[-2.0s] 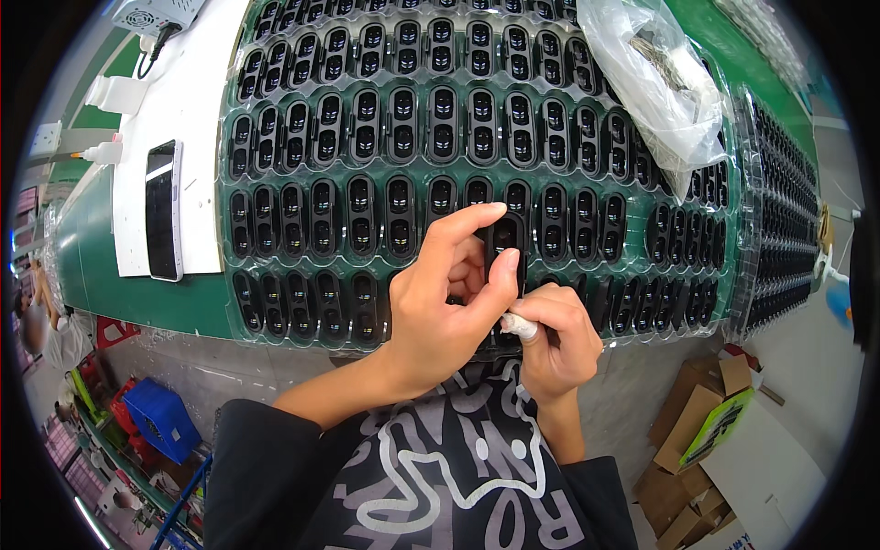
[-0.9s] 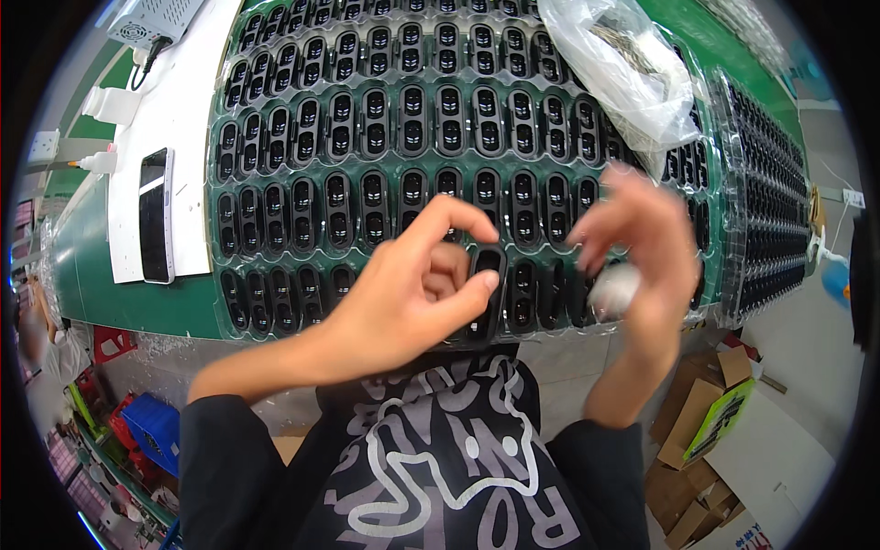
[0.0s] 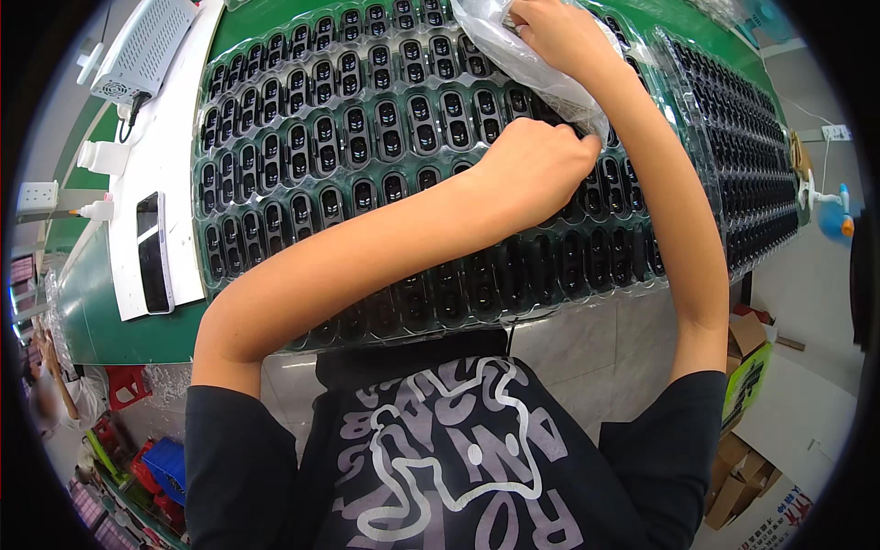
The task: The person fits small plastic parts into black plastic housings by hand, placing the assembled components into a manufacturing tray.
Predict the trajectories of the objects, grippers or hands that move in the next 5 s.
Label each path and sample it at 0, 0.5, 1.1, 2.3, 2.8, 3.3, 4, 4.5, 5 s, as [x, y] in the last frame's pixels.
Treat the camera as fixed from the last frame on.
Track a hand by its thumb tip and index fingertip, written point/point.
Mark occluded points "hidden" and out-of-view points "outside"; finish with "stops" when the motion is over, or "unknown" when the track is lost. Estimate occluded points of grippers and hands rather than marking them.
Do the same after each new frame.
black oval plastic housing: [591, 191] [599, 202] [609, 218] [513, 208] [513, 208] [511, 207] [510, 225] [585, 171] hidden
left hand: [568, 169]/[568, 152] [591, 199]/[595, 193] [588, 203]/[598, 187] [512, 183]/[508, 166] [510, 182]/[507, 167] [511, 187]/[504, 168] [520, 196]/[515, 176] [589, 154]/[583, 136] [605, 169]/[610, 160]
right hand: [528, 23]/[521, 22] [565, 5]/outside [681, 176]/[685, 153] [513, 262]/[518, 243] [513, 260]/[520, 241] [510, 249]/[515, 234] [526, 232]/[552, 183] [535, 34]/[531, 31] [517, 33]/[516, 33]

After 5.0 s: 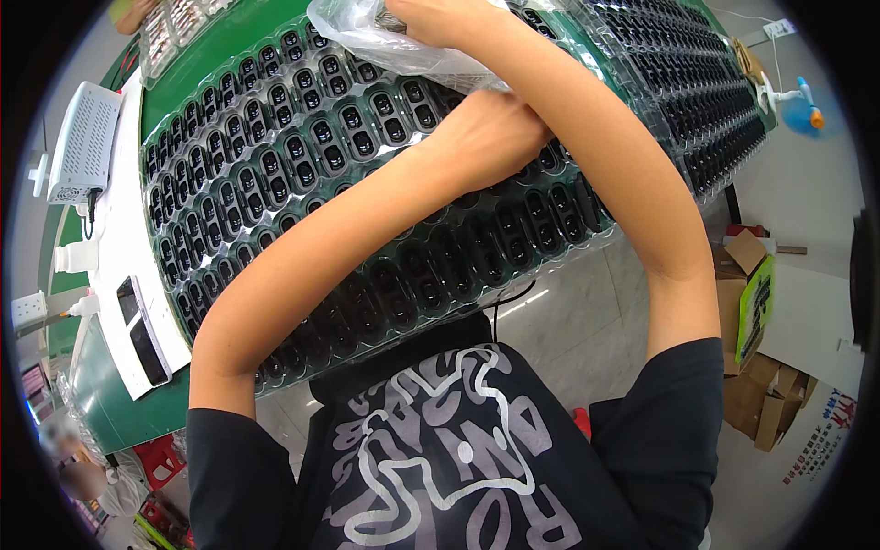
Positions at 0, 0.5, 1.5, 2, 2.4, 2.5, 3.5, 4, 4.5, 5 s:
black oval plastic housing: [550, 154] [528, 179] [473, 242] [387, 116] [379, 116] [379, 116] [391, 132] [397, 139] stops
left hand: [531, 132]/[535, 121] [531, 161]/[547, 150] [434, 226]/[444, 200] [376, 120]/[363, 119] [368, 110]/[353, 117] [370, 112]/[355, 116] [377, 126]/[381, 95] [386, 133]/[390, 102] stops
right hand: [411, 25]/[412, 25] [418, 14]/[419, 7] [469, 166]/[468, 160] [476, 159]/[472, 143] [449, 202]/[444, 198] [448, 203]/[443, 197] [409, 182]/[399, 164] [403, 186]/[394, 179] [404, 181]/[396, 165] [405, 182]/[401, 122]

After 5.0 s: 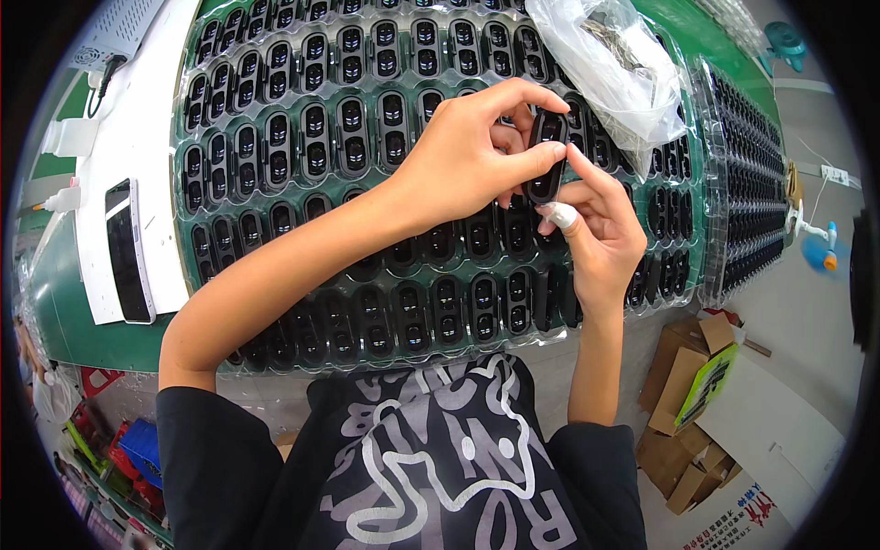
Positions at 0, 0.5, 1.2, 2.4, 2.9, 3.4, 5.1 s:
black oval plastic housing: [546, 155] [551, 172] [544, 166] [649, 216] hidden hidden [644, 213]
black oval plastic housing: [661, 213] [661, 213] [661, 213] [661, 213] [665, 223] hidden [612, 232]
left hand: [560, 158]/[563, 117] [562, 178]/[569, 137] [555, 164]/[537, 126] [657, 200]/[666, 178] [654, 216]/[660, 207] [665, 223]/[669, 216] [614, 212]/[618, 196]
right hand: [549, 208]/[572, 149] [557, 200]/[577, 168] [567, 192]/[576, 185] [609, 50]/[602, 45] [687, 64]/[682, 52] [726, 238]/[731, 221] [600, 273]/[606, 263]

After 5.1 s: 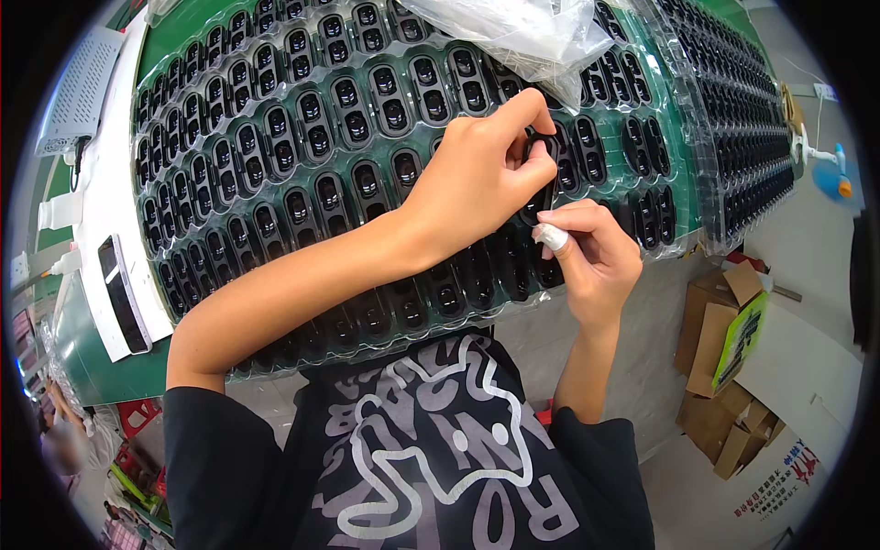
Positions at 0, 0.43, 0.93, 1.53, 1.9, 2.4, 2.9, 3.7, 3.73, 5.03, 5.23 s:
black oval plastic housing: [539, 179] [543, 184] [543, 189] [542, 202] [562, 172] [625, 136] hidden hidden hidden hidden hidden
black oval plastic housing: [637, 146] [637, 146] [637, 146] [637, 146] [637, 146] [652, 143] [601, 145] [532, 173] [532, 173] [523, 150] [521, 155]
left hand: [542, 156]/[544, 136] [540, 152]/[543, 135] [540, 156]/[543, 141] [550, 173]/[551, 160] [567, 146]/[556, 120] [630, 114]/[619, 97] [594, 96]/[588, 133] [541, 148]/[530, 152] [544, 151]/[531, 153] [521, 118]/[544, 108] [515, 120]/[538, 109]
right hand: [544, 231]/[545, 218] [541, 231]/[559, 194] [533, 236]/[564, 174] [551, 220]/[568, 190] [617, 198]/[631, 163] [644, 150]/[648, 147] [623, 163]/[616, 140] outside outside [642, 89]/[633, 65] [607, 172]/[603, 149]

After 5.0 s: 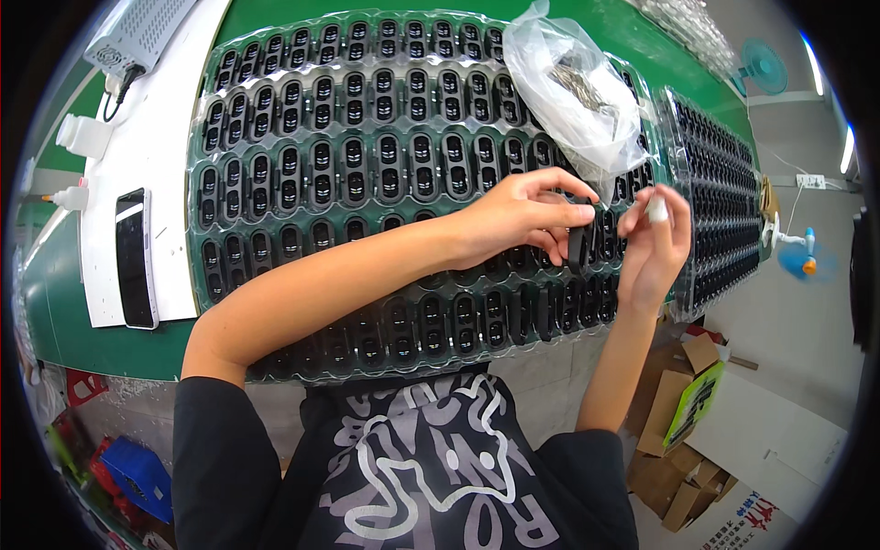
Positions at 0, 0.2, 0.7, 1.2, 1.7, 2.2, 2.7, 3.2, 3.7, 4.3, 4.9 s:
black oval plastic housing: [579, 234] [577, 237] [576, 239] [577, 242] [577, 243] [576, 245] [574, 246] [574, 246] [575, 245] [576, 247] [571, 268]
left hand: [589, 214]/[594, 206] [583, 214]/[589, 205] [579, 217]/[585, 200] [579, 221]/[586, 204] [579, 222]/[582, 203] [577, 229]/[580, 208] [579, 228]/[583, 211] [579, 230]/[583, 211] [578, 228]/[584, 204] [582, 235]/[585, 211] [582, 258]/[590, 230]
right hand: [659, 204]/[657, 186] [624, 257]/[625, 240] [574, 290]/[582, 272] [578, 284]/[580, 275] [580, 283]/[582, 273] [578, 281]/[579, 273] [575, 284]/[583, 234] [566, 282]/[578, 242] [577, 281]/[577, 267] [577, 279]/[578, 263] [571, 278]/[588, 253]

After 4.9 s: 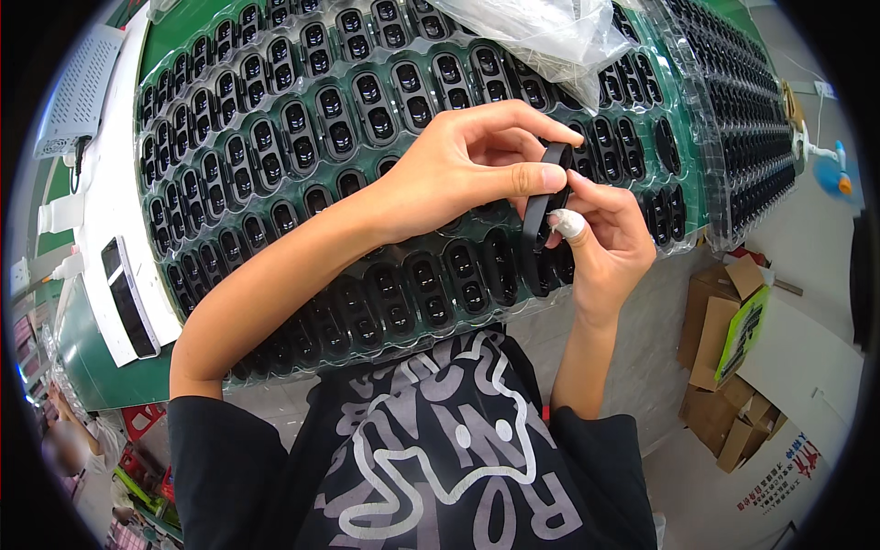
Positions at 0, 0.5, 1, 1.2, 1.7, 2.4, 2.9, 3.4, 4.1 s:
black oval plastic housing: [546, 198] [633, 159] [660, 145] [658, 145] [648, 145] stops
black oval plastic housing: [667, 146] [666, 145] [700, 147] [662, 172] [573, 193] [584, 229] [578, 229] [575, 221] [539, 151]
left hand: [556, 182]/[567, 142] [633, 166]/[619, 117] [671, 152]/[672, 122] [653, 144]/[641, 166] [577, 187]/[572, 158] [591, 222]/[592, 191] [586, 219]/[587, 191] [582, 231]/[590, 150] [528, 133]/[542, 95]
right hand: [555, 211]/[572, 173] [667, 149]/[672, 141] [704, 155]/[705, 143] [665, 192]/[669, 171] [634, 96]/[612, 72] outside outside [627, 9]/[626, 2] [576, 222]/[570, 207]

